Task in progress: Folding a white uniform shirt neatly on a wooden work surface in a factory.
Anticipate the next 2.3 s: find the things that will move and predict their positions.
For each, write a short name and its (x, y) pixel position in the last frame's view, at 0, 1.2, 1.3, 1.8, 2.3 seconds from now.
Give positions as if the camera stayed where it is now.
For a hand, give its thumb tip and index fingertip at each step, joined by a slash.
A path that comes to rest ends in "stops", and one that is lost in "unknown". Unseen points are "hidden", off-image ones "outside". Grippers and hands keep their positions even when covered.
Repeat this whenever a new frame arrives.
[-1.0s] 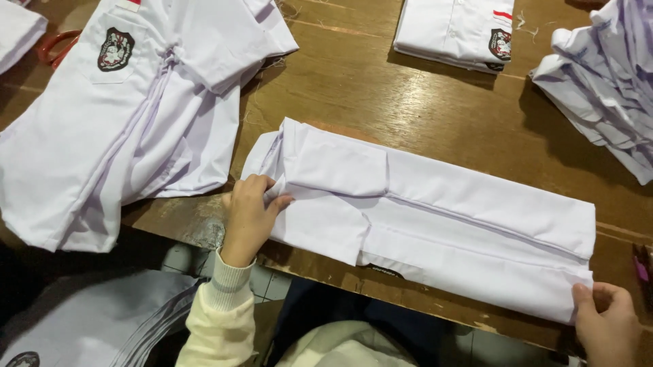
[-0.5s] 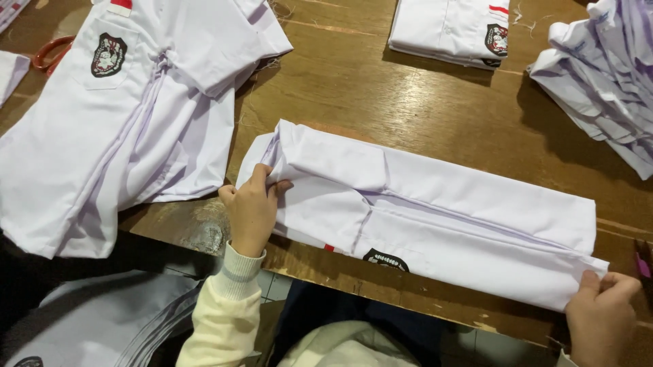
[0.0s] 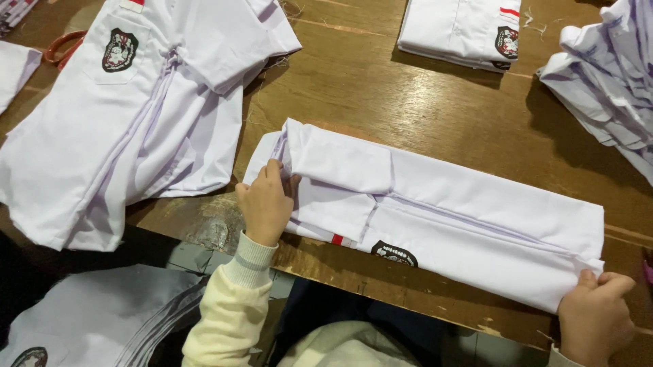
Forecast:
left hand: (297, 175)/(278, 173) (377, 233)/(379, 201) (377, 237)/(376, 199) (377, 237)/(374, 197) (263, 205)/(260, 199)
right hand: (592, 274)/(603, 284) (385, 262)/(397, 220) (375, 261)/(387, 221) (528, 275)/(560, 250) (540, 275)/(569, 255)

